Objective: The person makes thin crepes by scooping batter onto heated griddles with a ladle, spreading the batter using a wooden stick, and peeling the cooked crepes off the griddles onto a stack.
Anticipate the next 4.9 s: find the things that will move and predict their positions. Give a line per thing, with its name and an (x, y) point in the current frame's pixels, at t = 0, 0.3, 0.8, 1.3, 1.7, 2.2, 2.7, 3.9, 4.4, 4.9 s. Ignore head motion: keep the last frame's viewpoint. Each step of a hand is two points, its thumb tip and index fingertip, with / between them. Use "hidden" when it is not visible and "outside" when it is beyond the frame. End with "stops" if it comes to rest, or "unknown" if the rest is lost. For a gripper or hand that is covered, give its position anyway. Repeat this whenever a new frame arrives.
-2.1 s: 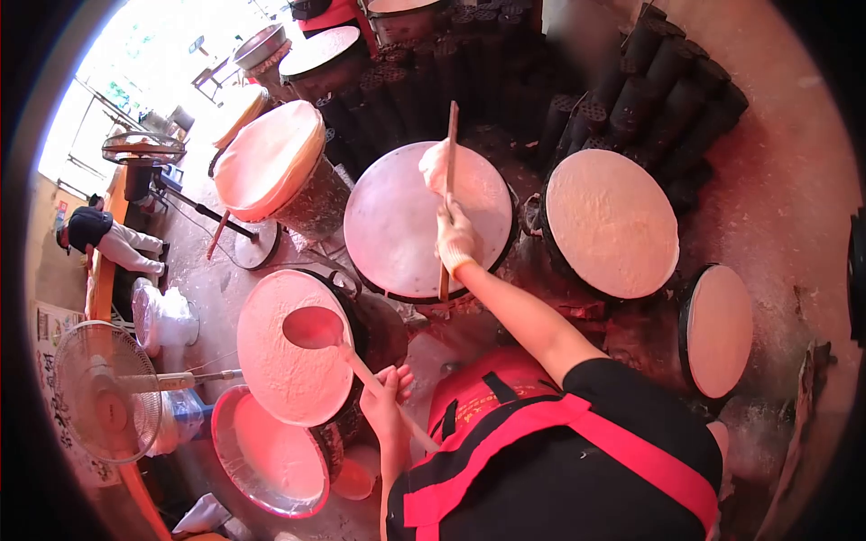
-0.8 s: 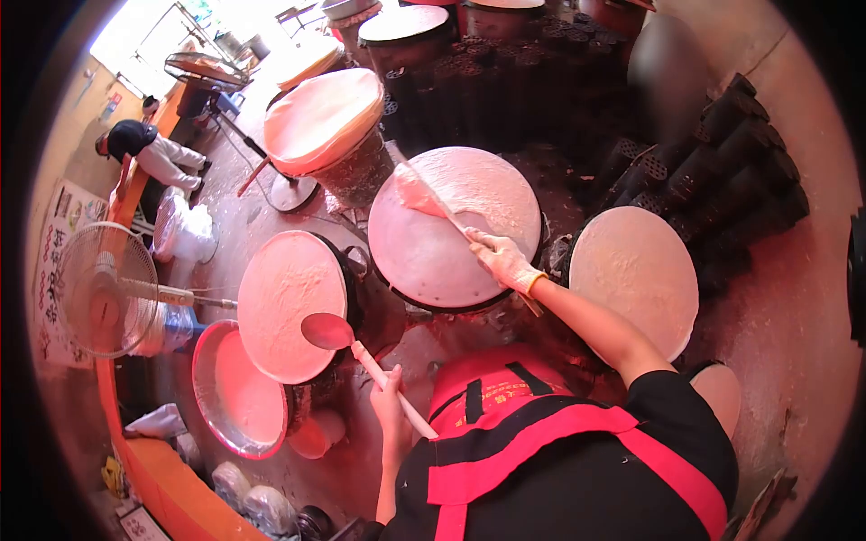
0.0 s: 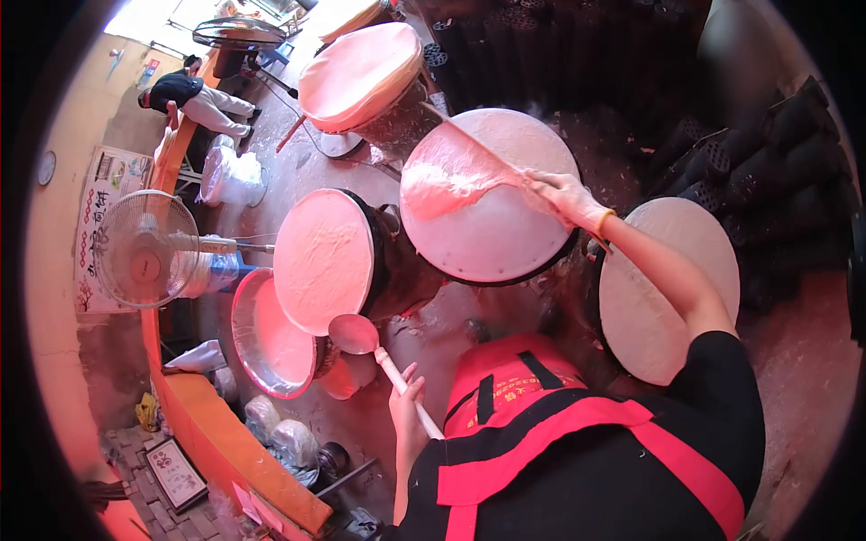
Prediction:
long wooden spreading stick: (511, 170) (512, 244) (469, 295) (391, 250) (367, 245) (417, 268) (411, 277) (514, 245) (516, 269) (507, 272)
metal ladle with pale handle: (387, 365) (386, 348) (349, 343) (314, 382) (316, 383) (321, 382) (325, 379) (405, 356) (391, 350) (403, 333)
left hand: (420, 380)/(412, 365) (412, 369)/(407, 351) (364, 369)/(368, 353) (332, 403)/(333, 389) (333, 408)/(333, 392) (337, 406)/(336, 387) (344, 406)/(347, 389) (417, 366)/(417, 363) (394, 351)/(404, 352) (410, 328)/(413, 333)
right hand: (532, 194)/(521, 182) (561, 266)/(551, 253) (479, 357)/(493, 333) (387, 260)/(394, 252) (366, 261)/(378, 244) (410, 283)/(424, 269) (408, 290)/(419, 273) (515, 274)/(523, 253) (507, 292)/(514, 275) (515, 300)/(521, 282)

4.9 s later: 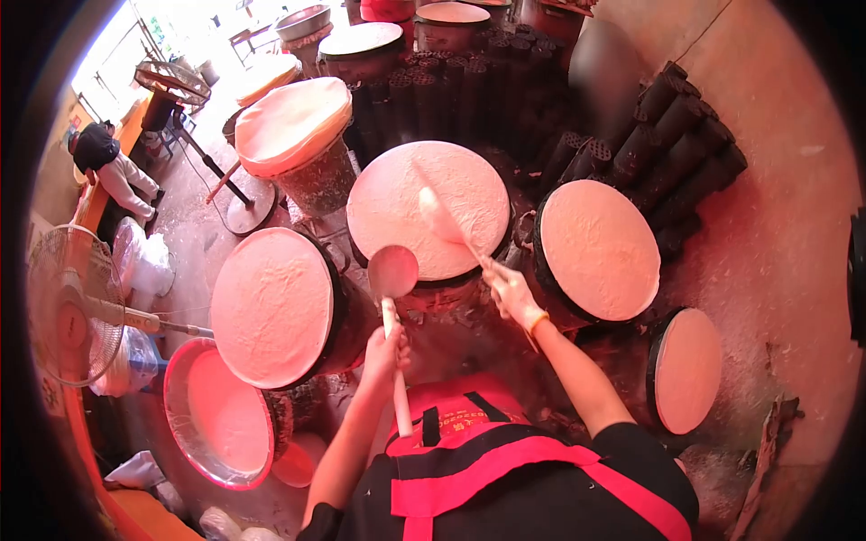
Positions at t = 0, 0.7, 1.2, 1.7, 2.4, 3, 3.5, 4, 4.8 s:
long wooden spreading stick: (474, 252) (481, 258) (390, 279) (257, 397) (272, 34) (355, 82) (303, 250) (280, 317) (278, 329)
metal ladle with pale handle: (392, 331) (384, 303) (331, 434) (259, 504) (206, 424) (185, 323) (249, 278) (209, 357) (254, 464)
thin round cooked crepe: (272, 307) (272, 307) (272, 307) (272, 307) (243, 110) (292, 120) stops
left hand: (400, 323)/(402, 329) (392, 294)/(394, 299) (328, 425)/(335, 423) (255, 499)/(260, 496) (203, 422)/(206, 416) (184, 338)/(191, 330) (248, 296)/(247, 292) (212, 354)/(217, 358) (260, 454)/(261, 456)
right hand: (489, 271)/(486, 260) (489, 280)/(487, 266) (438, 323)/(436, 297) (282, 385)/(267, 367) (264, 52)/(273, 58) (343, 100)/(350, 106) (334, 297)/(326, 271) (292, 336)/(290, 319) (286, 344)/(285, 328)

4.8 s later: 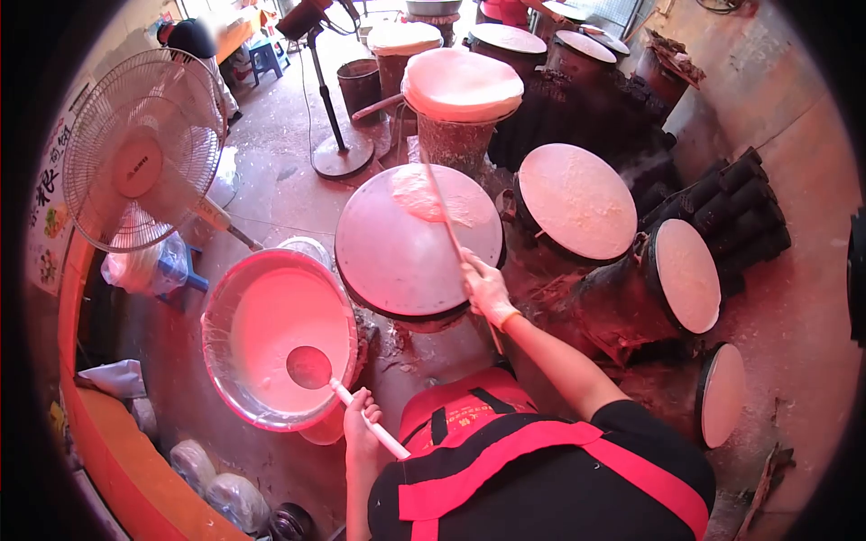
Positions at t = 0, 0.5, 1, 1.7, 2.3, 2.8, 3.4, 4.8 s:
long wooden spreading stick: (459, 250) (468, 234) (455, 213) (451, 203) (484, 288) (345, 294) (426, 332) (491, 278)
metal ladle with pale handle: (349, 399) (388, 405) (447, 416) (475, 435) (387, 418) (363, 493) (380, 480) (451, 388)
left hand: (363, 388)/(363, 391) (407, 395)/(400, 386) (455, 402)/(445, 396) (482, 418)/(470, 416) (407, 413)/(403, 402) (376, 484)/(369, 470) (390, 468)/(388, 457) (454, 381)/(455, 381)
right hand: (467, 267)/(464, 253) (481, 239)/(472, 231) (476, 214)/(463, 212) (483, 203)/(466, 206) (542, 298)/(526, 293) (351, 306)/(346, 311) (429, 326)/(423, 323) (503, 288)/(497, 274)

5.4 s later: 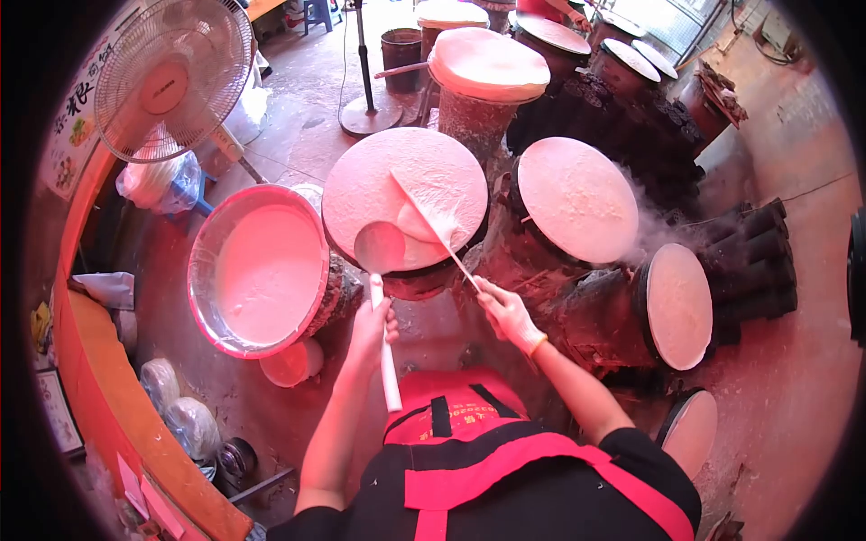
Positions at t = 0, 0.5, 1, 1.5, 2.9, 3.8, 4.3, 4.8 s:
long wooden spreading stick: (460, 265) (461, 266) (482, 289) (652, 262) (595, 8) (433, 137) (271, 270) (224, 223)
metal ladle with pale handle: (380, 311) (372, 279) (356, 360) (507, 322) (340, 210) (249, 313) (270, 281) (136, 229)
thin round cooked crepe: (679, 306) (679, 306) (679, 306) (679, 306) (504, 35) (490, 63) stops
left hand: (389, 299)/(388, 304) (386, 264)/(385, 269) (362, 360)/(356, 365) (502, 315)/(510, 319) (342, 208)/(348, 207) (254, 309)/(252, 297) (270, 276)/(269, 278) (123, 216)/(135, 223)
right hand: (482, 292)/(476, 278) (466, 285)/(463, 271) (479, 320)/(480, 302) (647, 287)/(659, 276) (576, 0)/(577, 4) (441, 161)/(436, 172) (295, 283)/(284, 267) (301, 250)/(268, 223)

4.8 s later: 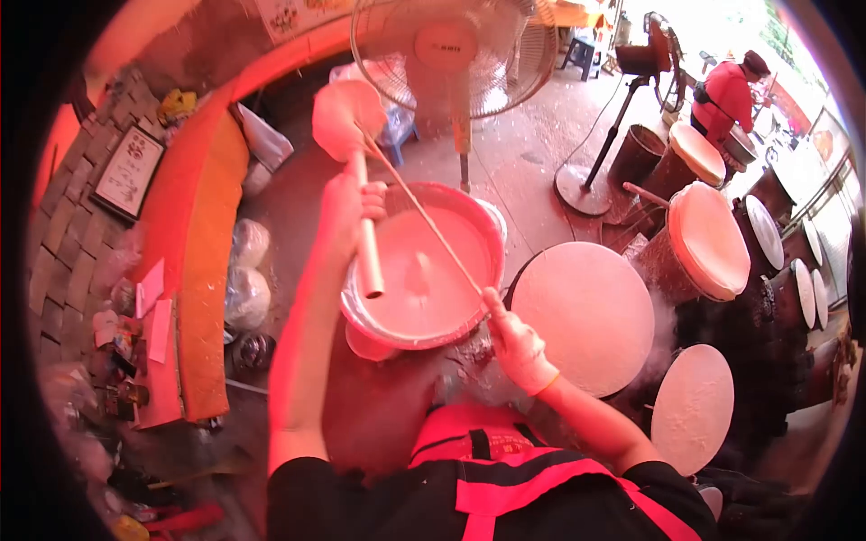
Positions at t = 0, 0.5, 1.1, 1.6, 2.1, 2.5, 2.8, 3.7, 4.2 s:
long wooden spreading stick: (451, 250) (527, 344) outside outside outside outside outside outside outside
metal ladle with pale handle: (360, 183) (406, 287) outside outside outside (708, 532) (701, 523) outside outside
left hand: (353, 157)/(363, 176) (411, 275)/(413, 295) outside outside outside (702, 527)/(701, 529) (700, 526)/(696, 526) outside outside
right hand: (499, 329)/(493, 291) (541, 440)/(557, 419) outside outside outside outside outside outside outside

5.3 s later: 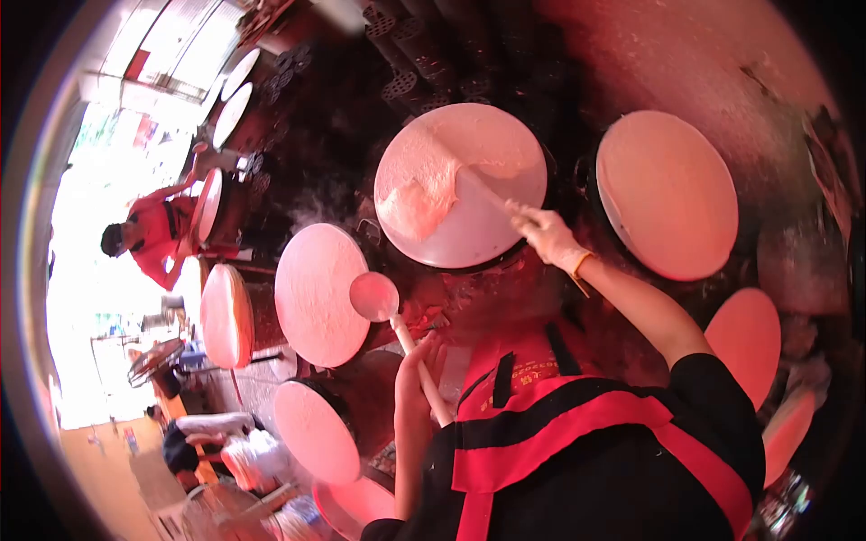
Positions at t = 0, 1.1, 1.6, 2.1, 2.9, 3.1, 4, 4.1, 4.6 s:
long wooden spreading stick: (501, 206) (429, 281) (446, 288) (500, 264) (547, 207) (491, 234) (527, 247) (503, 268) (468, 292)
metal ladle with pale handle: (406, 339) (365, 407) (382, 403) (400, 386) (434, 350) (437, 341) (443, 281) (458, 274) (397, 349)
left hand: (425, 344)/(429, 336) (380, 422)/(384, 408) (396, 420)/(401, 405) (417, 396)/(418, 388) (447, 346)/(450, 350) (445, 341)/(445, 342) (452, 274)/(453, 282) (465, 266)/(467, 272) (407, 343)/(407, 349)
right hand: (518, 226)/(513, 216) (418, 294)/(426, 277) (448, 307)/(453, 287) (506, 285)/(504, 265) (537, 238)/(539, 217) (509, 251)/(508, 238) (537, 278)/(535, 261) (517, 288)/(512, 271) (505, 324)/(508, 299)

